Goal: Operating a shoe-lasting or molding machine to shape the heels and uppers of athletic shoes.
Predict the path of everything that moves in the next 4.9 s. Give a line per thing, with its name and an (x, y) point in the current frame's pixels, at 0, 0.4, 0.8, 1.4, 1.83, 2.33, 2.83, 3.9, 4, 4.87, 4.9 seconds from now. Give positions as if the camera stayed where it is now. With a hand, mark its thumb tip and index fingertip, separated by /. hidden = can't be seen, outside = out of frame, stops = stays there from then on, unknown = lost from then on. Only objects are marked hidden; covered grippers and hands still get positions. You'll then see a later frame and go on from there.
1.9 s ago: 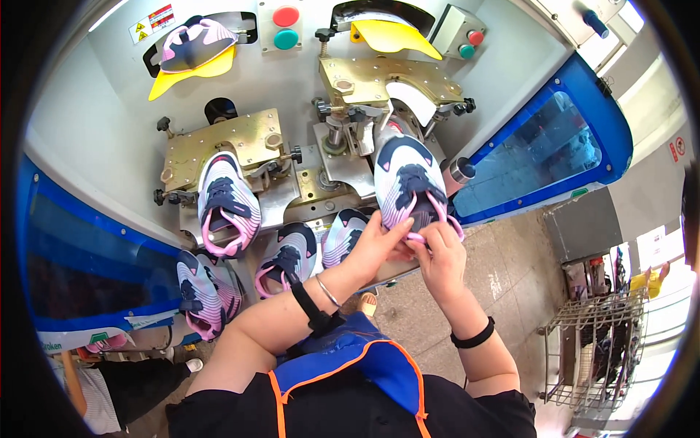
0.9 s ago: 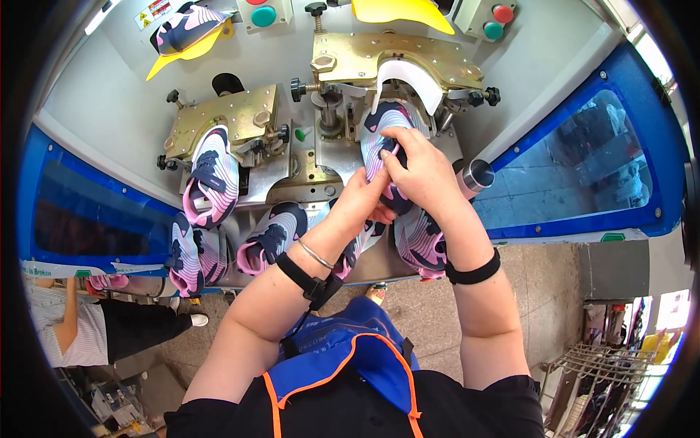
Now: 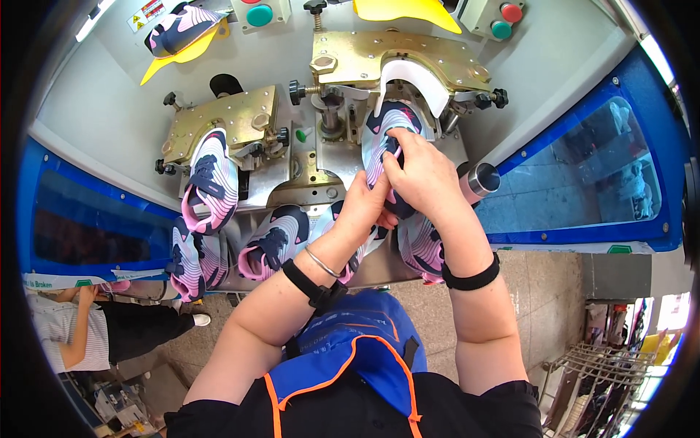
pink and navy shoe upper: (389, 142) (391, 141) (393, 139) (393, 147) (400, 160) stops
pink and navy shoe upper: (210, 181) (210, 181) (210, 181) (210, 181) (210, 181) (210, 181) (210, 181) (210, 181) (210, 181) (272, 243) (282, 247)
pink and navy shoe upper: (273, 242) (273, 242) (273, 242) (273, 242) (273, 242) (272, 255) outside outside stops
left hand: (386, 164)/(384, 180) (388, 172)/(382, 186) (392, 185)/(384, 195) (390, 193)/(387, 207) (312, 242)/(311, 248) (245, 271)/(244, 272) (275, 269)/(278, 270) (188, 285)/(186, 295) (185, 285)/(182, 295) (271, 304)/(261, 296) (277, 311)/(265, 302)
right hand: (388, 156)/(397, 134) (391, 160)/(398, 138) (393, 166)/(398, 141) (395, 177)/(394, 146) (337, 225)/(331, 203) (268, 298)/(272, 271) (427, 23)/(468, 9) (277, 252)/(261, 245) (250, 263)/(236, 254) (297, 311)/(301, 283) (296, 310)/(303, 277)

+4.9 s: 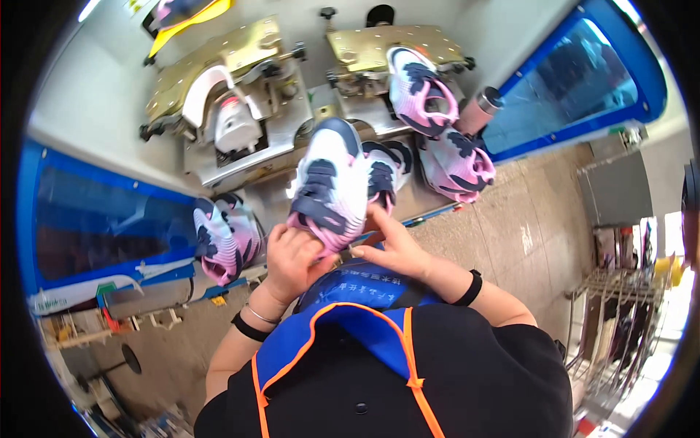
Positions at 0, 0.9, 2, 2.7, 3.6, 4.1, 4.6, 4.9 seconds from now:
pink and navy shoe upper: (330, 186) (476, 150) (479, 144) (479, 160) stops
pink and navy shoe upper: (180, 11) (180, 11) (180, 11) (180, 11) (180, 11) outside (236, 157) (220, 139)
pink and navy shoe upper: (380, 175) (380, 175) (380, 175) (380, 175) (296, 209) (221, 189) (301, 238) (291, 199)
left hand: (336, 255)/(323, 247) (493, 197)/(492, 185) (504, 180)/(508, 159) (354, 206)/(347, 188) (258, 201)/(263, 181) (181, 205)/(187, 172) (250, 193)/(272, 190) (238, 157)/(260, 155)
right hand: (354, 250)/(353, 216) (518, 191)/(512, 183) (493, 188)/(499, 180) (526, 183)/(539, 167) (343, 273)/(325, 264) outside (265, 210)/(259, 199) (234, 165)/(201, 134)

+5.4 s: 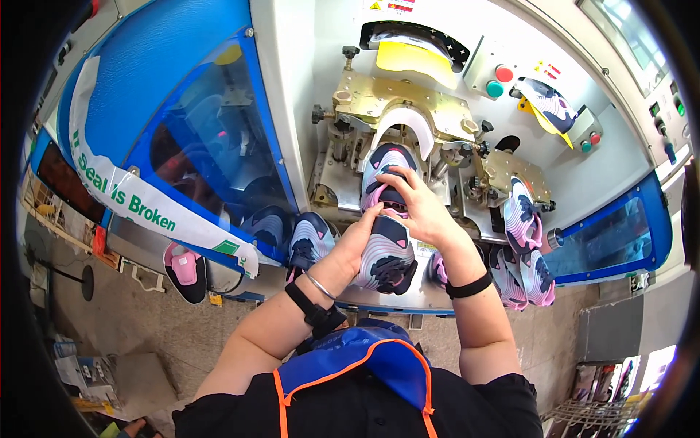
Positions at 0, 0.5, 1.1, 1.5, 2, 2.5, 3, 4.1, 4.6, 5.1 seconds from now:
pink and navy shoe upper: (386, 256) (385, 257) (385, 261) (382, 264) (399, 245) (428, 171) (429, 54) (422, 53) stops
pink and navy shoe upper: (440, 269) (440, 269) (440, 269) (440, 269) (440, 269) (440, 269) (440, 269) (456, 264) (427, 277) (419, 281)
left hand: (381, 203)/(395, 211) (380, 203)/(395, 212) (375, 213)/(387, 224) (372, 215)/(385, 227) (376, 182)/(411, 195) (367, 179)/(351, 150) (352, 233)/(346, 224) (408, 306)/(402, 297) (409, 294)/(403, 262) (404, 304)/(392, 276)
right hand: (384, 214)/(382, 177) (386, 214)/(385, 180) (382, 225)/(386, 189) (380, 226)/(384, 191) (417, 296)/(426, 287) (473, 238)/(474, 226) (428, 53)/(442, 54) (445, 288)/(449, 279) (439, 317)/(441, 307) (443, 259)/(442, 250)

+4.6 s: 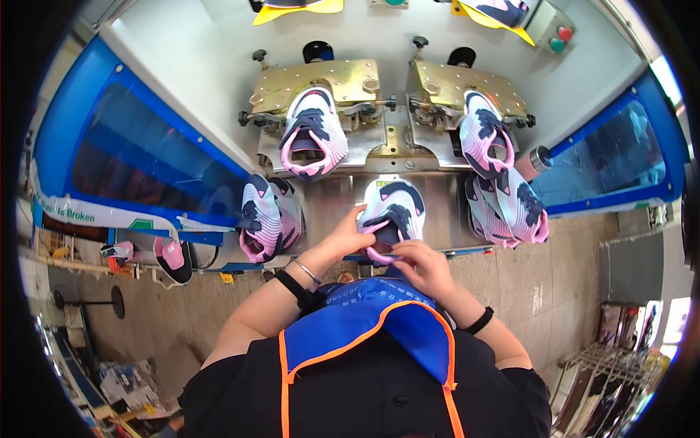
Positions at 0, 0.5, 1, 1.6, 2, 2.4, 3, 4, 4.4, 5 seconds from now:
pink and navy shoe upper: (486, 134) (486, 134) (486, 134) (486, 134) (486, 134) (486, 134) (454, 198) (410, 203) (465, 205) (529, 207)
pink and navy shoe upper: (390, 219) (383, 225) (378, 225) (371, 231) (368, 227) (385, 220) stops
left hand: (370, 240)/(364, 206) (365, 251)/(354, 223) (368, 263)/(364, 223) (375, 253)/(366, 223) (341, 228)/(324, 219) (330, 183)/(306, 161) (318, 174)/(299, 161) (415, 221)/(417, 216) (431, 174)/(451, 182) (514, 191)/(508, 192)
right hand: (400, 263)/(400, 251) (409, 196)/(411, 187) (396, 241)/(403, 210) (393, 246)/(391, 231) (390, 254)/(391, 237) (429, 206)/(434, 199) (439, 222)/(460, 213) (414, 240)/(408, 222) (521, 245)/(521, 225) (556, 224)/(542, 222)

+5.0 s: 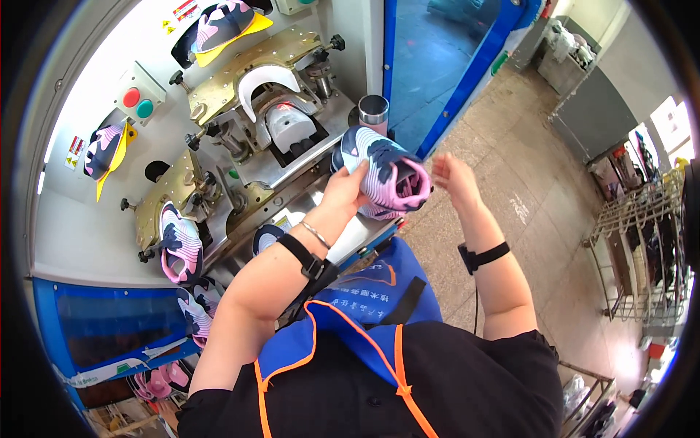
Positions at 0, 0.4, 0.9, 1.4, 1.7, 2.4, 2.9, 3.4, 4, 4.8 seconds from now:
pink and navy shoe upper: (385, 168) (349, 188) (330, 208) (329, 241) (317, 250) (335, 248) (310, 262) hidden hidden hidden
pink and navy shoe upper: (267, 239) (267, 239) (267, 239) (269, 264) (289, 255) (301, 248) stops
stack of pink and navy shoe uppers: (375, 206) (381, 201) (326, 205) (331, 218) (322, 224) (339, 217) (324, 220) hidden hidden hidden
left hand: (367, 161)/(368, 164) (323, 200)/(329, 200) (335, 213)/(341, 223) (273, 279)/(256, 276) (292, 283)/(279, 273) (215, 284)/(215, 290) (219, 265)/(196, 264) (212, 266)/(200, 269) stops
right hand: (446, 151)/(433, 159) (396, 178)/(384, 196) (369, 200)/(359, 207) (386, 216)/(373, 218) (376, 219)/(361, 219) (372, 222)/(359, 213) (376, 235)/(361, 227) unknown

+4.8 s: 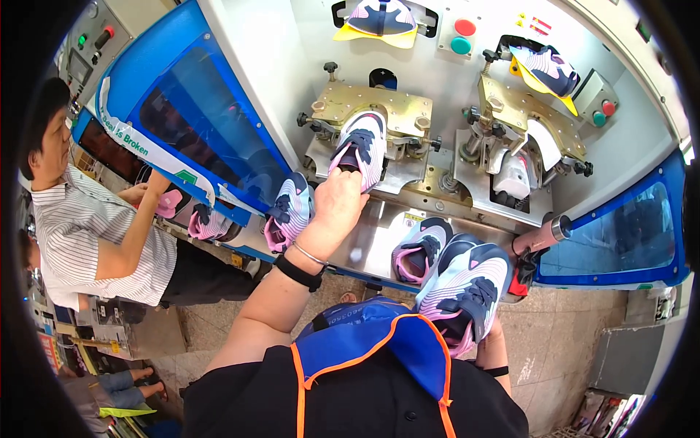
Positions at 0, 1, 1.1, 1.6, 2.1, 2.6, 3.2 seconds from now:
pink and navy shoe upper: hidden (466, 293) (466, 293) (484, 264) (474, 253) (472, 273) (452, 274)
pink and navy shoe upper: (360, 150) (360, 150) (360, 150) (372, 149) (390, 194) (279, 207) (327, 243)
stack of pink and navy shoe uppers: hidden (453, 254) (453, 254) (453, 256) (446, 246) (445, 247) (426, 239)
stack of pink and navy shoe uppers: (289, 211) (289, 211) (289, 211) (289, 211) (289, 211) (289, 211) (313, 209)
left hand: (363, 198)/(356, 185) (364, 194)/(356, 183) (364, 194)/(356, 183) (377, 183)/(375, 163) (397, 213)/(393, 199) (287, 246)/(276, 236) (318, 227)/(295, 217)

